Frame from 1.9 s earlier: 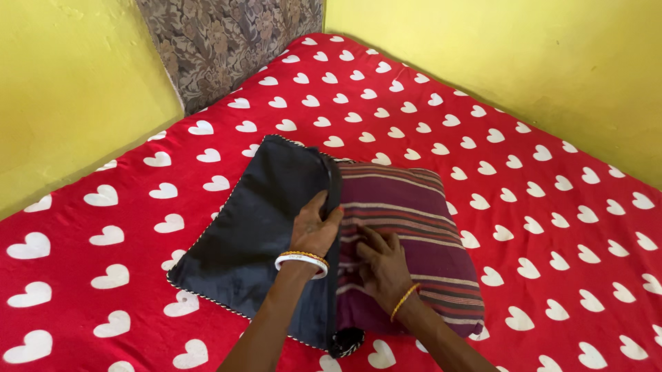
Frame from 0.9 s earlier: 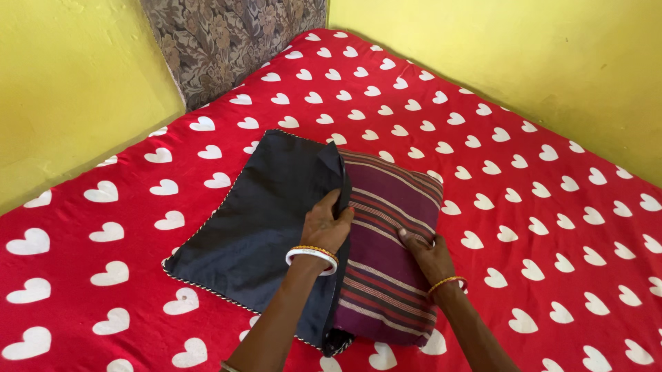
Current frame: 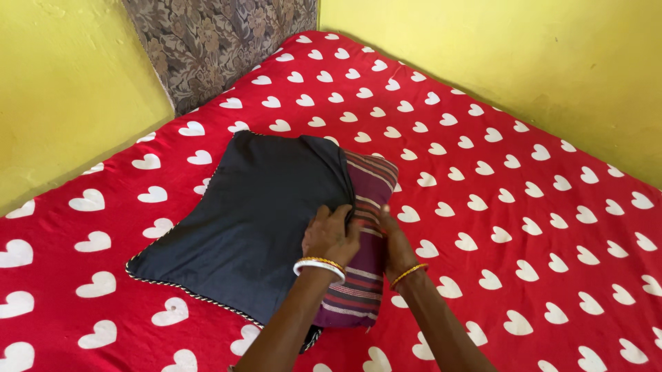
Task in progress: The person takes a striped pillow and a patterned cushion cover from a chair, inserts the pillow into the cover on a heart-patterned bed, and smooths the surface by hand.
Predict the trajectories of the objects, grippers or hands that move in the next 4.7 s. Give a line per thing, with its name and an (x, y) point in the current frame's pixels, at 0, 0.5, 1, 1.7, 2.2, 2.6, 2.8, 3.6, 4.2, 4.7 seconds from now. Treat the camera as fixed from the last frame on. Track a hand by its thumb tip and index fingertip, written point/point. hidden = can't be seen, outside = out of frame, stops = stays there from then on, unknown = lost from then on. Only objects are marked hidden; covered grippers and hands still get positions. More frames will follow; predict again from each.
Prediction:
purple striped pillow: (365, 238) (364, 209) (359, 206) (360, 215) (371, 223) (371, 223) (373, 221) (374, 231) (369, 250) (387, 249)
black and white patterned cushion cover: (257, 225) (254, 224) (252, 223) (264, 225) (270, 229) (270, 230) (270, 228) (273, 233) (268, 235) (285, 234)
left hand: (363, 225)/(346, 205) (362, 223)/(341, 178) (354, 215)/(339, 175) (359, 207)/(340, 168) (370, 242)/(353, 192) (371, 246)/(357, 200) (373, 246)/(357, 200) (362, 231)/(355, 224) (364, 196)/(342, 190) (392, 158)/(390, 160)
right hand: (385, 205)/(364, 209) (374, 218)/(357, 221) (337, 268)/(322, 263) (359, 297)/(348, 270) (396, 283)/(385, 275) (385, 306)/(377, 298) (383, 311)/(374, 308) (390, 220)/(369, 230) (363, 230)/(354, 230) (387, 230)/(372, 225)

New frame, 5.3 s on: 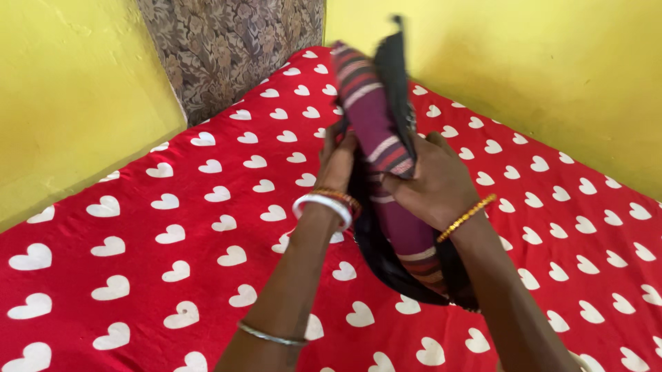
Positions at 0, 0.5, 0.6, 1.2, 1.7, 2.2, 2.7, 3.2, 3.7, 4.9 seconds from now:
purple striped pillow: (385, 165) (332, 198) (283, 187) hidden hidden hidden hidden hidden hidden hidden
black and white patterned cushion cover: (403, 186) (404, 219) (389, 239) (377, 247) (371, 244) (369, 232) (363, 210) (356, 239) stops
left hand: (349, 131)/(345, 120) (316, 186)/(340, 180) (299, 193)/(315, 199) (270, 212)/(264, 221) (299, 224)/(265, 230) (288, 217)/(256, 217) (257, 233)/(272, 237) (339, 214)/(313, 195) (324, 237)/(300, 213) (328, 181)/(313, 165)
right hand: (385, 182)/(389, 141) (330, 220)/(335, 170) (314, 252)/(314, 213) (351, 240)/(359, 220) (424, 224)/(432, 211) (447, 235)/(440, 248) (460, 217)/(432, 220) (369, 232)/(372, 213) (394, 202)/(399, 186) (393, 200)/(405, 188)

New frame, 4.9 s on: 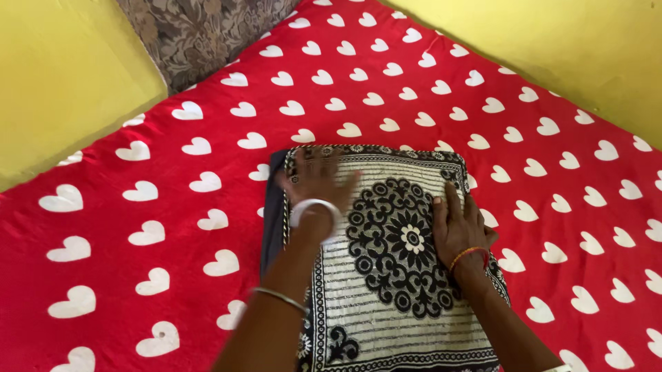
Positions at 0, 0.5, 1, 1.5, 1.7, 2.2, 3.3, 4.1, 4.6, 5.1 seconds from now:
left hand: (358, 175)/(337, 151) (324, 180)/(276, 158) (291, 163)/(287, 178) (292, 165)/(278, 171) (291, 164)/(277, 178) (381, 166)/(359, 139) (333, 210)/(317, 180) (354, 286)/(330, 243) (383, 230)/(368, 194) (364, 227)/(340, 194)
right hand: (438, 202)/(452, 185) (422, 156)/(448, 152) (436, 159)/(449, 165) (359, 171)/(358, 161) (405, 163)/(414, 156) (408, 165)/(414, 162) (422, 222)/(424, 193) (458, 286)/(467, 250) (399, 242)/(399, 208) (374, 199)/(368, 160)

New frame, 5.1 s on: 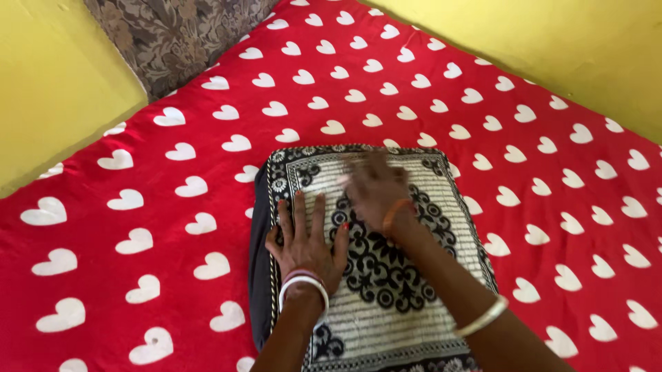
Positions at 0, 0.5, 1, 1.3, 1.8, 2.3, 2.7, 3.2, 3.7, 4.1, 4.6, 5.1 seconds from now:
black and white patterned cushion cover: (374, 250) (374, 250) (374, 250) (374, 250) (374, 250) (374, 250) (371, 238) (373, 230) (373, 223) (370, 228) stops
left hand: (344, 228)/(319, 196) (338, 228)/(315, 195) (421, 189)/(403, 162) (326, 174)/(303, 153) (296, 214)/(273, 189) (295, 219)/(266, 197) (279, 232)/(257, 237) (282, 240)/(256, 254) (276, 239)/(269, 244) (365, 222)/(338, 188) (333, 238)/(314, 204) (326, 244)/(310, 210)
right hand: (354, 198)/(347, 160) (420, 190)/(423, 179) (434, 212)/(448, 194) (433, 211)/(446, 194) (303, 243)/(321, 208) (447, 257)/(464, 232) (464, 234)/(452, 244) (469, 253)/(473, 257) (470, 253)/(455, 255) (389, 243)/(403, 213) (411, 195)/(424, 172) (404, 172)/(414, 155)

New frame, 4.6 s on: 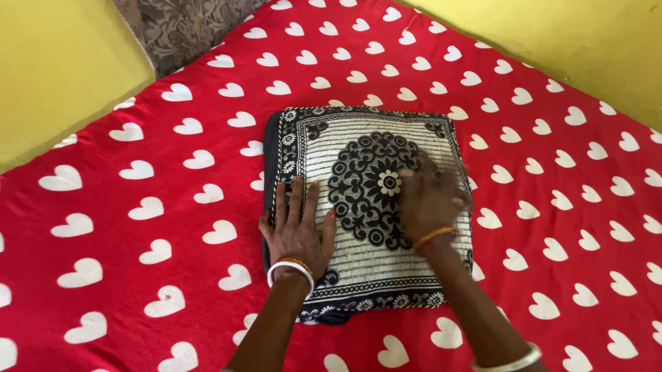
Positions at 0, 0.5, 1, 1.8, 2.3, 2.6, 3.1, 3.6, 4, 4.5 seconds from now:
left hand: (331, 214)/(313, 182) (324, 220)/(310, 189) (347, 141)/(327, 120) (316, 147)/(301, 127) (408, 148)/(392, 142) (382, 154)/(370, 131) (327, 183)/(313, 155) (323, 187)/(311, 159) (313, 201)/(291, 177) (424, 236)/(407, 194)
right hand: (407, 175)/(421, 155) (401, 155)/(413, 140) (399, 160)/(407, 143) (398, 131)/(411, 122) (392, 171)/(421, 145) (407, 156)/(422, 142) (353, 187)/(369, 161) (455, 209)/(470, 189) (338, 273)/(349, 233) (454, 246)/(464, 222)

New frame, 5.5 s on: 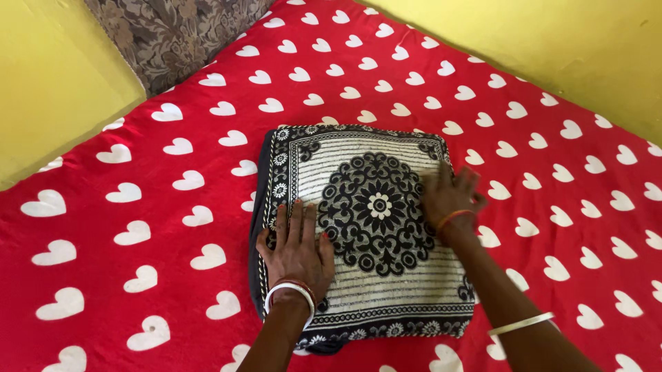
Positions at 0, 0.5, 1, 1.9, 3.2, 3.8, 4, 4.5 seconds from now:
left hand: (321, 237)/(310, 201) (324, 242)/(312, 204) (420, 180)/(404, 155) (317, 151)/(296, 134) (307, 218)/(272, 196) (317, 233)/(293, 203) (355, 196)/(331, 169) (357, 164)/(328, 145)
right hand: (426, 182)/(429, 165) (397, 148)/(406, 135) (411, 183)/(425, 154) (327, 140)/(329, 123) (428, 262)/(443, 233) (445, 238)/(449, 212) (393, 204)/(396, 179) (416, 155)/(424, 146)

